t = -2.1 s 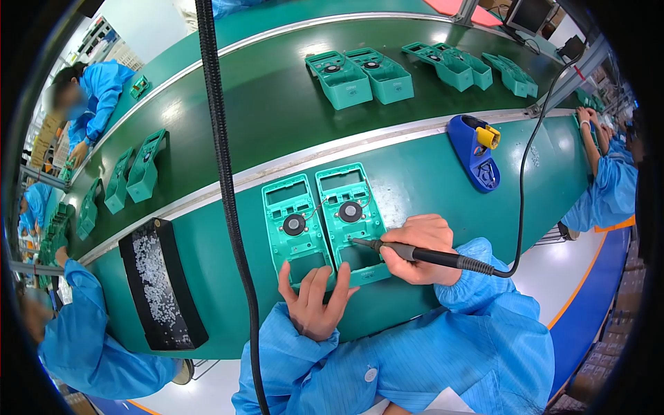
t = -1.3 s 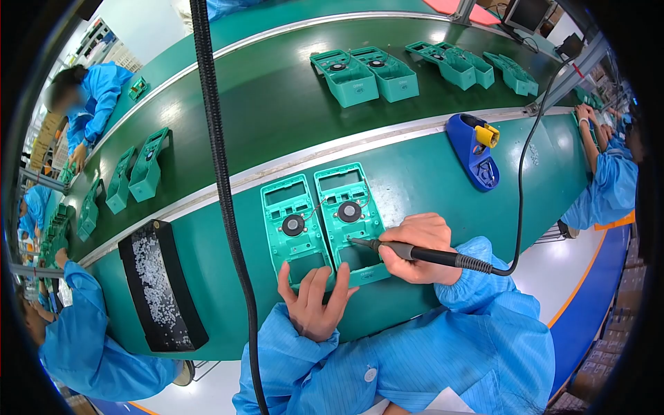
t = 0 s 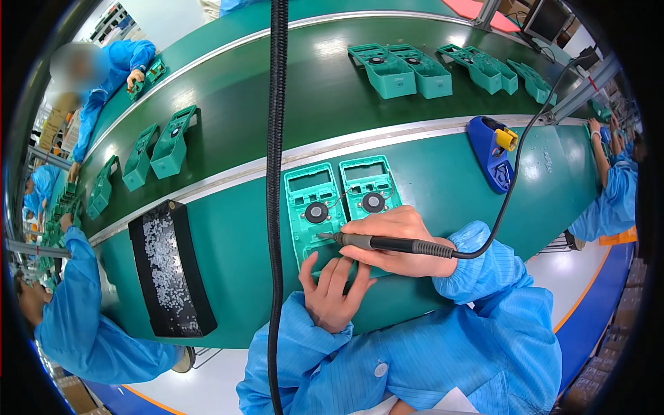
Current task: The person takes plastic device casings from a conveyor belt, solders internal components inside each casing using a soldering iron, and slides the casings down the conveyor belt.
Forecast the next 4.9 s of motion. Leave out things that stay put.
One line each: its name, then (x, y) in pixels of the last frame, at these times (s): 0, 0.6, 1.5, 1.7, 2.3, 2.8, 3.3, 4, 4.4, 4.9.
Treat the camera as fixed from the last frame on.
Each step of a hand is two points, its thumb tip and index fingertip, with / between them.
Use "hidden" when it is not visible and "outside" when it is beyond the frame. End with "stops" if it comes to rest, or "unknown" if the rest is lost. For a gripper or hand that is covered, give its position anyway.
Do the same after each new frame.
soldering iron: (386, 244) (382, 246) (383, 252) (382, 253) (380, 256) (405, 247) (455, 214) (498, 195) (479, 200) (467, 212)
green plastic casing: (316, 218) (316, 218) (316, 218) (316, 218) (316, 218) (316, 218) (313, 221) (303, 72) (344, 66) (344, 66)
green plastic casing: (373, 205) (373, 205) (373, 205) (373, 205) (373, 205) (373, 205) (373, 219) (356, 69) (382, 59) (382, 59)
green plastic casing: (139, 158) (139, 158) (139, 158) (139, 158) (139, 158) (139, 158) (139, 158) (139, 158) (139, 158) (152, 141)
left hand: (371, 279)/(362, 264) (370, 280)/(360, 265) (368, 279)/(359, 267) (368, 279)/(359, 267) (366, 281)/(358, 267) (367, 281)/(359, 263) (365, 286)/(362, 258) (332, 125)/(323, 103) (270, 106)/(256, 73) (157, 168)/(156, 139)
right hand: (346, 254)/(346, 232) (346, 255)/(346, 233) (345, 260)/(343, 239) (344, 261)/(341, 239) (342, 262)/(341, 241) (360, 254)/(360, 227) (428, 211)/(431, 181) (478, 185)/(485, 158) (460, 197)/(467, 169) (441, 207)/(447, 178)

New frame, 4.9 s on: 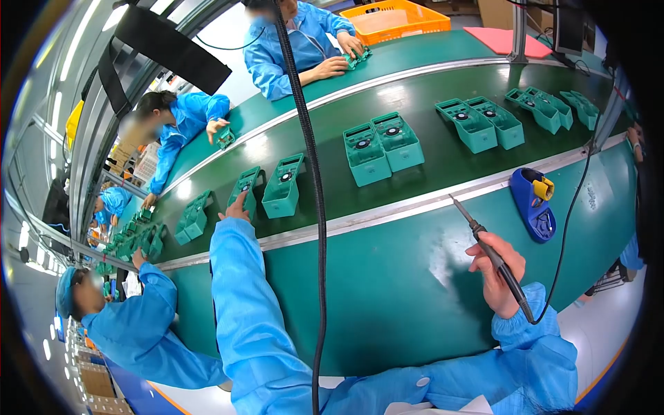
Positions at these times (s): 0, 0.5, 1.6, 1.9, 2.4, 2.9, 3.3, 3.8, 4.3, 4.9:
soldering iron: (496, 259) (493, 262) (514, 291) (485, 294) (478, 291) (477, 291) (477, 291) (484, 291) (475, 302) (474, 303)
green plastic casing: (245, 193) (263, 187) (366, 277) (370, 282) stops
green plastic casing: (283, 186) (292, 184) (414, 272) stops
left hand: (246, 215)/(246, 190) (273, 218)/(279, 196) (405, 329)/(396, 320) (423, 335)/(411, 311) (422, 333)/(417, 315) stops
right hand: (475, 257)/(480, 233) (471, 262)/(477, 237) (483, 304)/(487, 267) (449, 295)/(451, 286) (442, 291)/(444, 284) (443, 291)/(444, 283) (443, 291)/(444, 283) (447, 291)/(450, 285) (440, 299)/(443, 291) (441, 299)/(443, 295)

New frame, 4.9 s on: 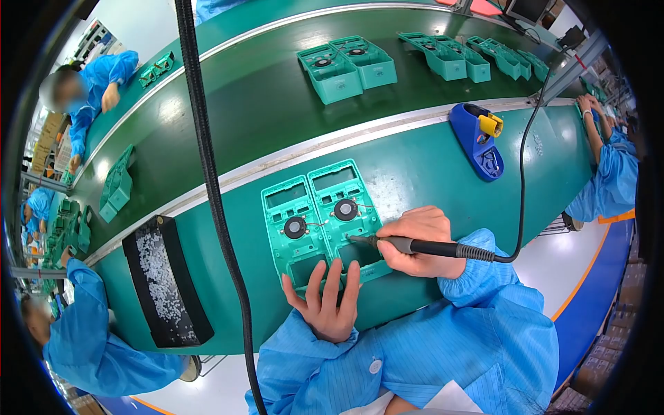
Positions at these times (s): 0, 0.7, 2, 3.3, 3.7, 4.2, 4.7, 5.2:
soldering iron: (421, 246) (433, 227) (357, 254) (355, 262) (354, 262) (416, 236) (450, 216) (482, 200)
green plastic casing: (295, 231) (295, 231) (295, 231) (295, 231) (295, 231) (295, 231) (298, 227) (280, 101)
green plastic casing: (349, 218) (349, 218) (349, 218) (349, 218) (349, 218) (349, 218) (355, 225) (335, 100)
left hand: (362, 282)/(353, 266) (363, 287)/(352, 268) (346, 285)/(336, 272) (342, 285)/(334, 275) (344, 286)/(333, 275) (349, 290)/(334, 272) (349, 291)/(341, 270) (320, 147)/(310, 127)
right hand: (381, 243)/(383, 238) (388, 239)/(388, 228) (319, 268)/(319, 247) (319, 273)/(316, 256) (320, 273)/(316, 255) (376, 243)/(375, 209) (418, 209)/(426, 180) (460, 191)/(467, 163)

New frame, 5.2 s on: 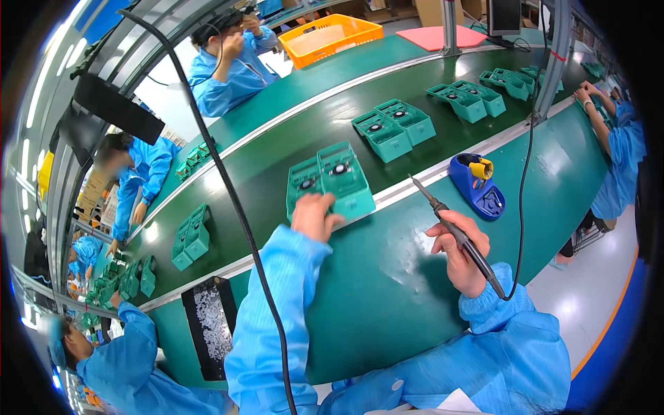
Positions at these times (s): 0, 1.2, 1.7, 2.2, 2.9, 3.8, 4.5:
soldering iron: (460, 237) (430, 252) (423, 255) (423, 262) (414, 286) stops
green plastic casing: (306, 187) (363, 145) stops
green plastic casing: (345, 182) (390, 129) stops
green plastic casing: (184, 244) (177, 243) (188, 237) (282, 272) (320, 290) stops
green plastic casing: (197, 233) (196, 231) (205, 226) (322, 266) (361, 275) stops
left hand: (340, 219)/(331, 204) (207, 254)/(193, 240) (216, 243)/(204, 233) (330, 316)/(314, 302) (377, 329)/(364, 307) (365, 326)/(369, 312) (364, 326)/(370, 312)
right hand: (440, 234)/(441, 211) (417, 256)/(415, 233) (413, 259)/(409, 237) (408, 271)/(412, 236) (381, 288)/(383, 282) stops

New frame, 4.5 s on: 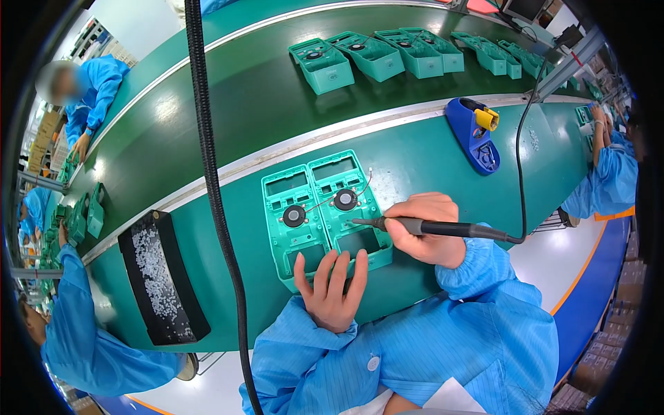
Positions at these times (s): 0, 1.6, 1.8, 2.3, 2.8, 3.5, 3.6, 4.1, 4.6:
soldering iron: (431, 227) (424, 237) (424, 237) (442, 225) (386, 239) (360, 243) (360, 244) (359, 244) (359, 249)
right hand: (385, 224)/(390, 219) (381, 231)/(384, 223) (382, 232)/(385, 225) (394, 223)/(397, 218) (338, 252)/(338, 233) (319, 261)/(318, 237) (319, 262)/(319, 237) (319, 261)/(318, 238) (319, 264)/(317, 242)

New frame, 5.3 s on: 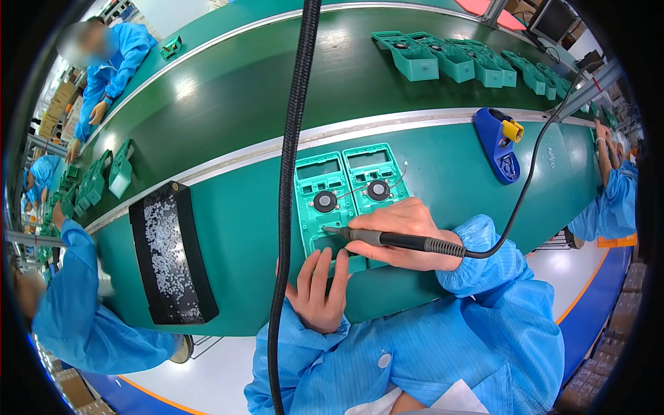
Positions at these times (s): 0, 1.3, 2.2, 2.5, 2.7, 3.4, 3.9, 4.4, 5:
soldering iron: (394, 240) (483, 196) (495, 191) (478, 191) (466, 194) (441, 223) (437, 226) stops
green plastic casing: (325, 210) (338, 207) (322, 55) (334, 56) stops
green plastic casing: (378, 196) (398, 200) (368, 63) (388, 51) stops
left hand: (352, 273)/(339, 254) (390, 271)/(382, 245) (336, 101)/(335, 78) (364, 173)/(367, 144) (399, 233)/(405, 207) (409, 254)/(419, 237) stops
right hand: (352, 249)/(355, 227) (461, 189)/(462, 162) (471, 181)/(479, 155) (452, 185)/(460, 161) (442, 189)/(448, 166) (420, 217)/(419, 201) (417, 218)/(415, 205) stops

